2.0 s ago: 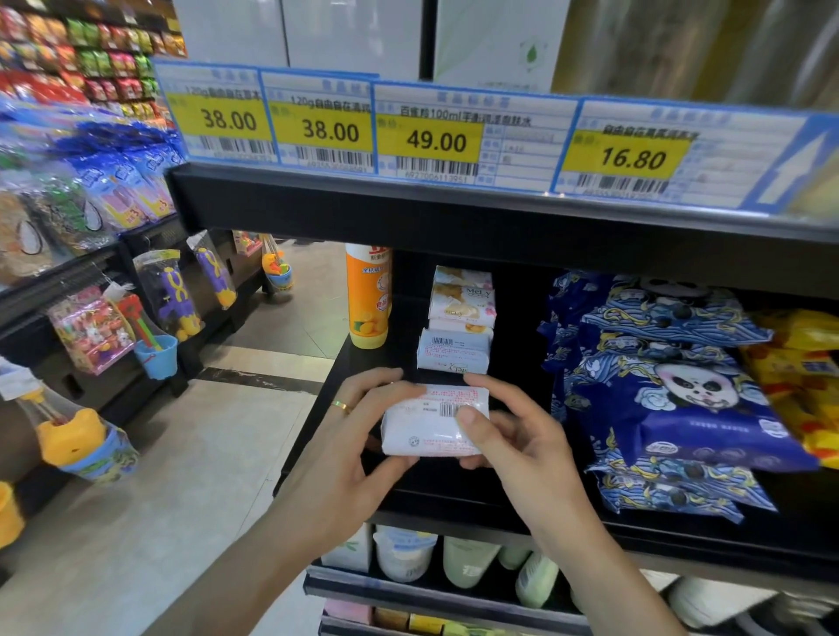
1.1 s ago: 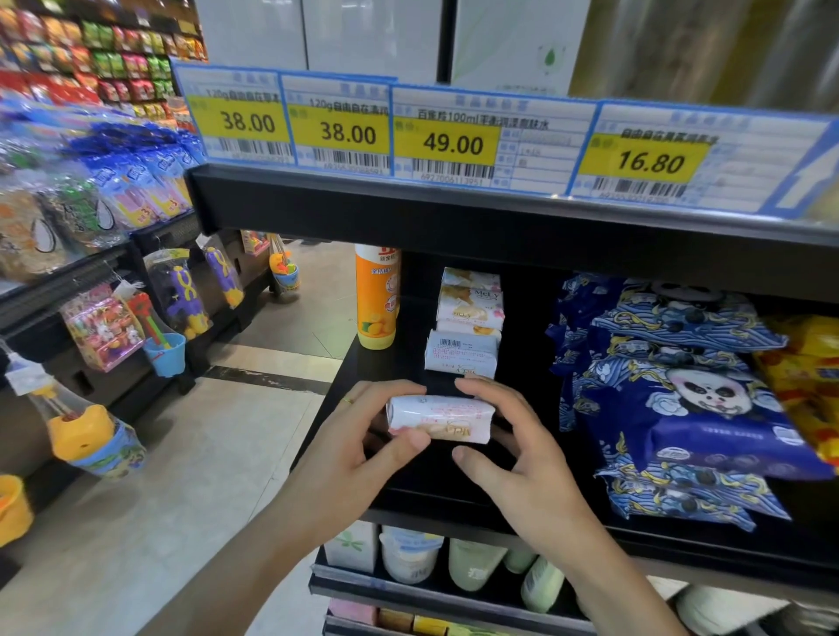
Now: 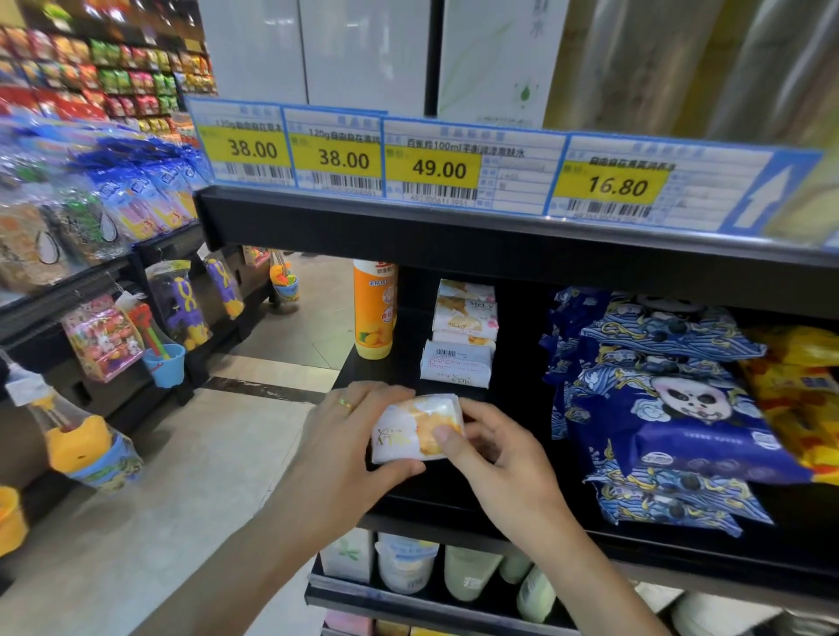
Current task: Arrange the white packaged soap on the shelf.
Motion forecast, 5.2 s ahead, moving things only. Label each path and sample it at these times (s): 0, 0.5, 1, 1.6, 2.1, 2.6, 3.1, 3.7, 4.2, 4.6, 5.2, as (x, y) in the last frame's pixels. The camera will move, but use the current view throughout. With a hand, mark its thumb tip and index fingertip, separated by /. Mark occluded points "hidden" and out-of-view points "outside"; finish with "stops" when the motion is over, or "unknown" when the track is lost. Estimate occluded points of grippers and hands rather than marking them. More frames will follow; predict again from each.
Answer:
white packaged soap bar: (418, 428) (378, 407) (373, 396) stops
white packaged soap bar: (456, 363) (446, 361) (454, 376) (437, 435) (442, 439) (445, 434) (437, 437) (436, 432) (446, 435) (443, 441) (438, 437)
left hand: (419, 469)/(413, 393) (374, 425)/(388, 374) (388, 404)/(379, 371) (418, 432)/(415, 392) (430, 471)/(420, 392) (426, 486)/(409, 380) (420, 475)/(422, 408) (421, 454)/(419, 406) (426, 449)/(429, 414) (424, 447)/(425, 423) (420, 430)/(420, 425)
right hand: (440, 427)/(441, 401) (451, 385)/(457, 344) (454, 408)/(470, 365) (452, 480)/(471, 401) (457, 489)/(475, 418) (459, 478)/(476, 416) (459, 464)/(467, 416) (458, 474)/(462, 407) (474, 451)/(467, 420) (471, 449)/(461, 422) (443, 493)/(462, 402)

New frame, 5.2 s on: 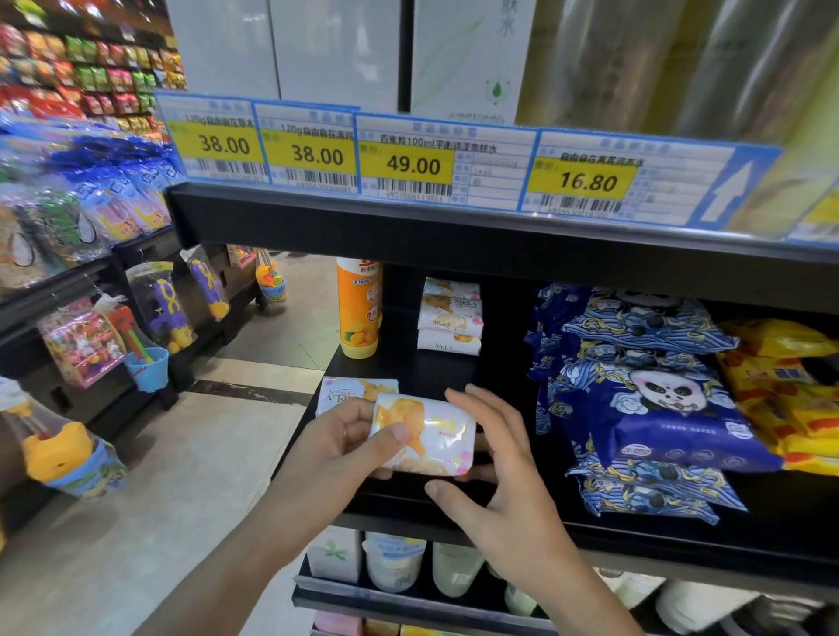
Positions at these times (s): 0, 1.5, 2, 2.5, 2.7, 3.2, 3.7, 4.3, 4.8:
white packaged soap bar: (354, 393) (354, 393) (362, 407) outside outside outside outside outside outside
white packaged soap bar: (422, 434) (466, 417) (456, 449) outside outside hidden hidden hidden outside
left hand: (404, 428)/(405, 422) (386, 414)/(386, 386) (378, 432)/(368, 377) outside outside outside outside outside outside
right hand: (428, 490)/(445, 399) (458, 442)/(474, 409) (453, 439)/(467, 421) outside outside unknown

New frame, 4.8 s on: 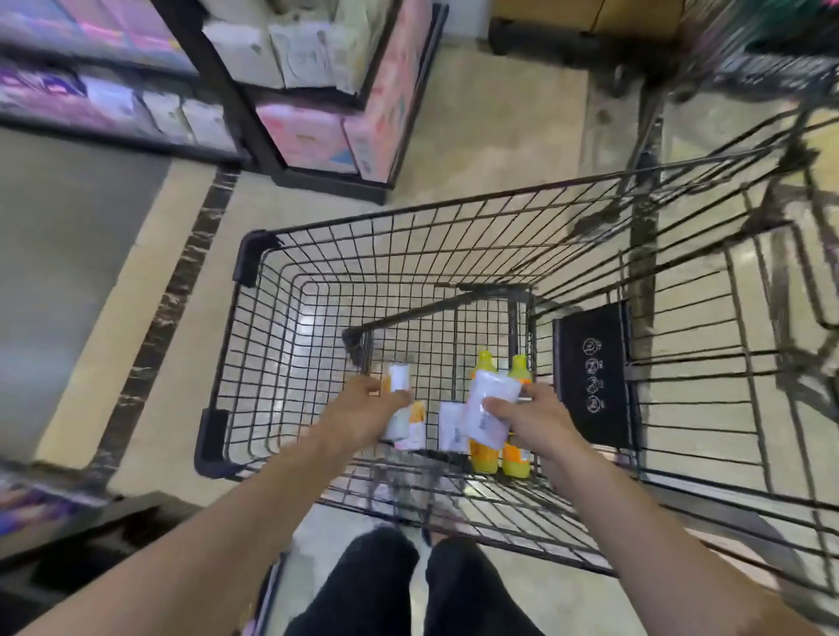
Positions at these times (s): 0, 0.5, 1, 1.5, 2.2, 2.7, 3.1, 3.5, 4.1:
white packaged soap bar: (396, 400) (410, 408) (411, 410) (407, 413) (346, 537) hidden hidden hidden hidden
white packaged soap bar: (490, 408) (458, 421) (450, 421) (456, 427) (413, 551) hidden hidden hidden hidden
left hand: (412, 393)/(388, 391) (423, 407)/(398, 413) (433, 414)/(390, 406) (420, 420)/(388, 411) (185, 477)/(188, 467) unknown
right hand: (482, 400)/(504, 390) (453, 413)/(467, 408) (455, 422)/(459, 414) (463, 419)/(474, 409) (384, 470)/(362, 466) unknown

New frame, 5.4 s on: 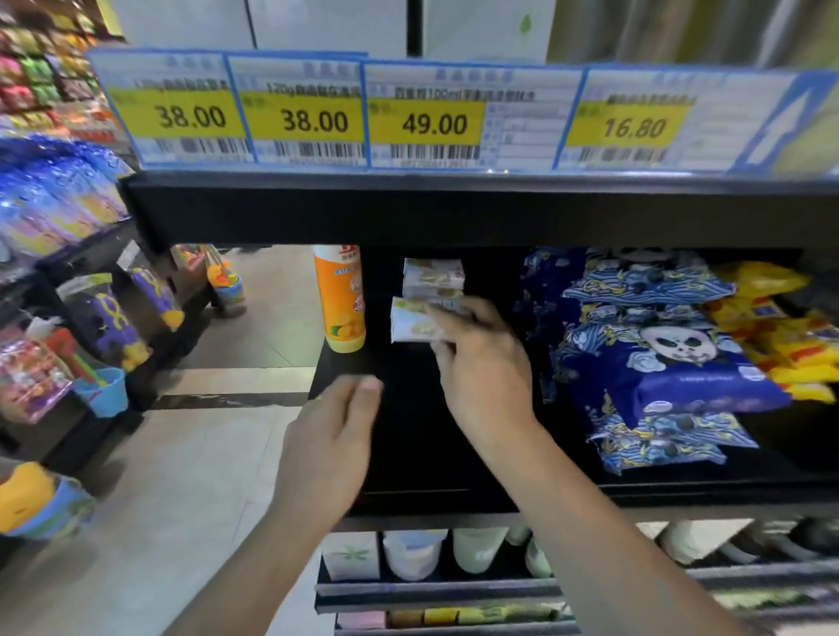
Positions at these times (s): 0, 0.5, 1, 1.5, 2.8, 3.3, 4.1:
white packaged soap bar: (422, 319) (426, 399) (430, 393) (423, 404) (425, 405) (435, 393) (426, 402)
left hand: (372, 379)/(384, 388) (399, 411)/(387, 363) (372, 399)/(384, 356) (407, 447)/(396, 356) (405, 405)/(403, 385) (358, 436)/(373, 353) (401, 437)/(401, 375)
right hand: (439, 339)/(425, 297) (440, 438)/(456, 352) (443, 432)/(459, 360) (450, 421)/(447, 373) (448, 420)/(449, 368) (463, 400)/(456, 367) (467, 391)/(457, 357)

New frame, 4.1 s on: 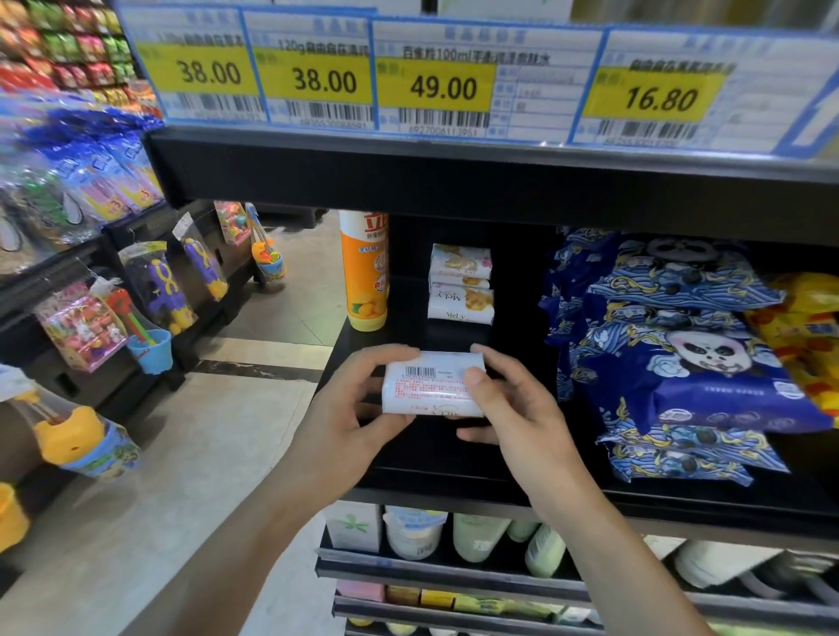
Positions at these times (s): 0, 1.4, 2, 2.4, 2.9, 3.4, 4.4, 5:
white packaged soap bar: (434, 384) (442, 381) (428, 395) (427, 345) (358, 349) stops
white packaged soap bar: (460, 303) (460, 303) (460, 303) (460, 303) (460, 303) (450, 302) (436, 385) (428, 387)
left hand: (407, 416)/(412, 356) (414, 391)/(404, 353) (411, 387)/(405, 358) (371, 407)/(393, 386) (387, 428)/(395, 417) (392, 421)/(399, 404) (420, 388)/(415, 367) (402, 396)/(408, 372)
right hand: (475, 377)/(471, 344) (468, 396)/(460, 369) (426, 437)/(424, 370) (433, 364)/(433, 322) (362, 362)/(358, 332) (459, 323)/(468, 281) (443, 425)/(449, 356) (459, 429)/(471, 350)

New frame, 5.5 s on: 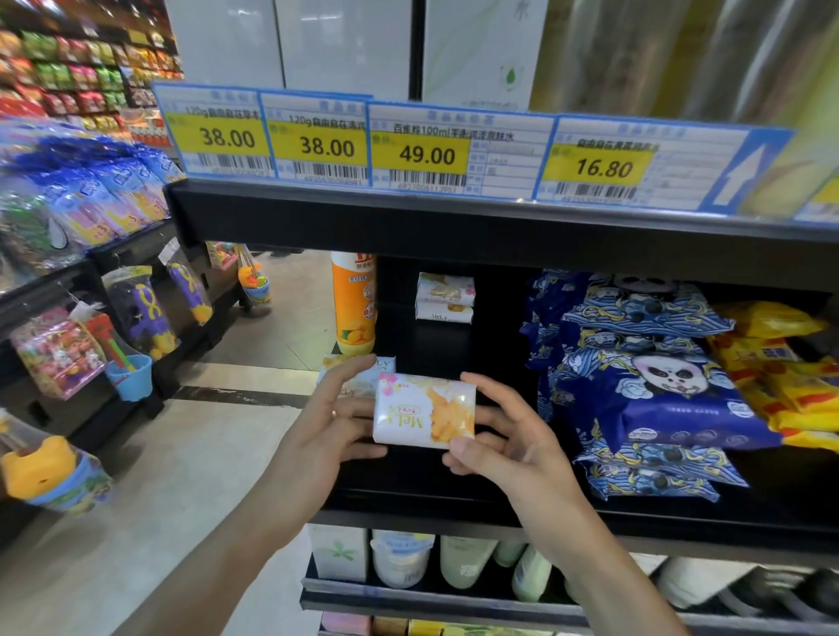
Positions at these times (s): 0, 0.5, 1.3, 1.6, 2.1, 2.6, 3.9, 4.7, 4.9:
white packaged soap bar: (425, 410) (418, 416) (413, 405) (413, 408) (423, 416) (427, 415) (407, 409) (442, 380) (436, 391)
left hand: (358, 423)/(376, 361) (393, 447)/(388, 364) (393, 430)/(391, 391) (391, 422)/(395, 393) (399, 421)/(406, 402) (373, 456)/(386, 359) (387, 409)/(396, 408) (388, 440)/(411, 426) (400, 447)/(424, 429)
right hand: (454, 443)/(465, 380) (456, 436)/(452, 391) (441, 441)/(459, 371) (441, 449)/(456, 375) (451, 432)/(443, 410) (464, 414)/(460, 388) (438, 437)/(472, 373) (450, 402)/(463, 346) (444, 419)/(453, 356)

